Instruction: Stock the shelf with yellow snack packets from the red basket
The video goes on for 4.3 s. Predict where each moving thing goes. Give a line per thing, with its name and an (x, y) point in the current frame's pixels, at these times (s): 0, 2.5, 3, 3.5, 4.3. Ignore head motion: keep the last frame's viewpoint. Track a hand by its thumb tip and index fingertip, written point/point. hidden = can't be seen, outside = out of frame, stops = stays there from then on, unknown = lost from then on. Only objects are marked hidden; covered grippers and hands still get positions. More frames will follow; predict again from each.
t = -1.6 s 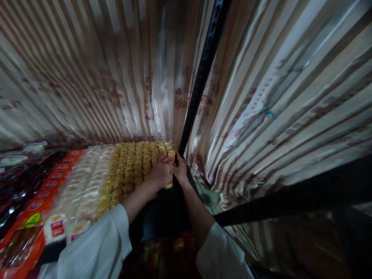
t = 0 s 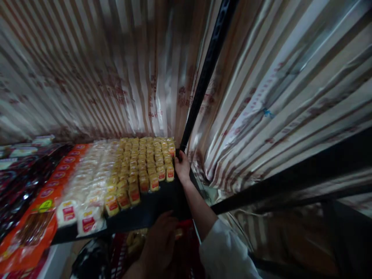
yellow snack packet: hidden (170, 252) (168, 264) (168, 252) (185, 171)
left hand: (173, 228)/(181, 224) outside/(172, 271) outside/(156, 253) (168, 256)/(163, 243) (188, 186)/(188, 178)
right hand: (176, 157)/(179, 150) (171, 250)/(167, 257) unknown

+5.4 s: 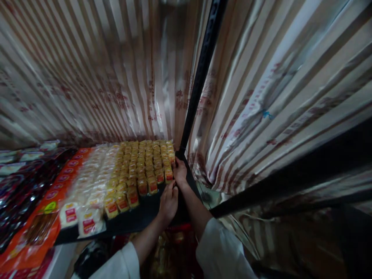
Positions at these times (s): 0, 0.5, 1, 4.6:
left hand: (175, 187)/(177, 181) (173, 187)/(174, 181) (172, 191)/(175, 185) (161, 268)/(159, 259)
right hand: (173, 163)/(173, 157) (173, 162)/(174, 157) (174, 163)/(175, 158) (172, 278)/(169, 261)

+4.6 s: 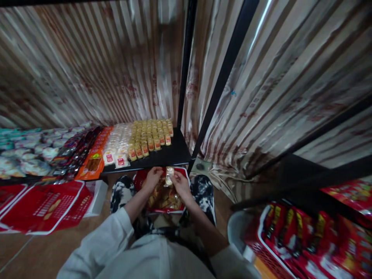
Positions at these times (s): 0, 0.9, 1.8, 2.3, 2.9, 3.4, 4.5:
yellow snack packet: (169, 176) (164, 169) (174, 147) (177, 134) (173, 132) stops
left hand: (164, 170)/(163, 170) (164, 168)/(166, 170) (170, 142)/(170, 144) (175, 137)/(178, 136) (171, 144)/(175, 144) (171, 145)/(175, 147) (171, 146)/(175, 148)
right hand: (170, 175)/(169, 173) (168, 173)/(169, 164) (176, 148)/(176, 147) (178, 136)/(178, 135) (174, 134)/(174, 132) stops

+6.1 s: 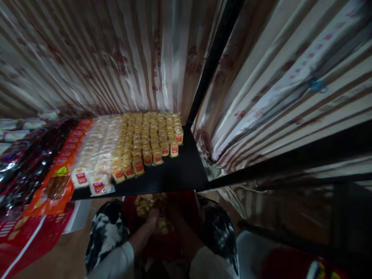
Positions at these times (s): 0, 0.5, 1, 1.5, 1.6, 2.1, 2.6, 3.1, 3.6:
yellow snack packet: hidden hidden (158, 212) (168, 208) (168, 206) (169, 207) (178, 191) (187, 157) (183, 142)

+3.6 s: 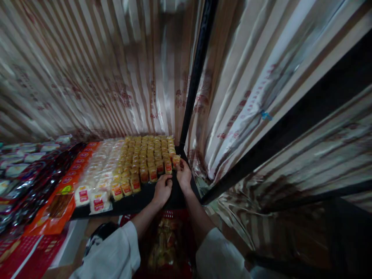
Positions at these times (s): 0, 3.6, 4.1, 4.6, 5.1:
yellow snack packet: hidden hidden hidden (153, 241) (155, 234)
left hand: (169, 181)/(173, 177) (163, 248)/(165, 234) (161, 243)/(163, 234) (149, 238)/(150, 233) (144, 233)/(150, 228)

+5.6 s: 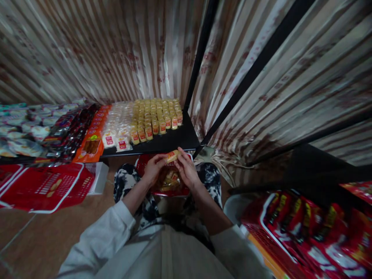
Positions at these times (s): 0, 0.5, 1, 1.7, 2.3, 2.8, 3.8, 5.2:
yellow snack packet: (172, 157) (173, 158) (174, 158) (173, 132) (175, 132) (176, 128) stops
left hand: (168, 160)/(167, 158) (171, 159)/(167, 153) (172, 155)/(175, 144) (172, 143)/(176, 138) (169, 142)/(173, 136) (168, 141)/(173, 130) (169, 141)/(173, 133) unknown
right hand: (178, 156)/(179, 149) (178, 158)/(181, 151) (176, 157)/(175, 150) (173, 130)/(175, 126) (171, 128)/(173, 126) (173, 130)/(171, 130) (178, 132)/(175, 127) unknown

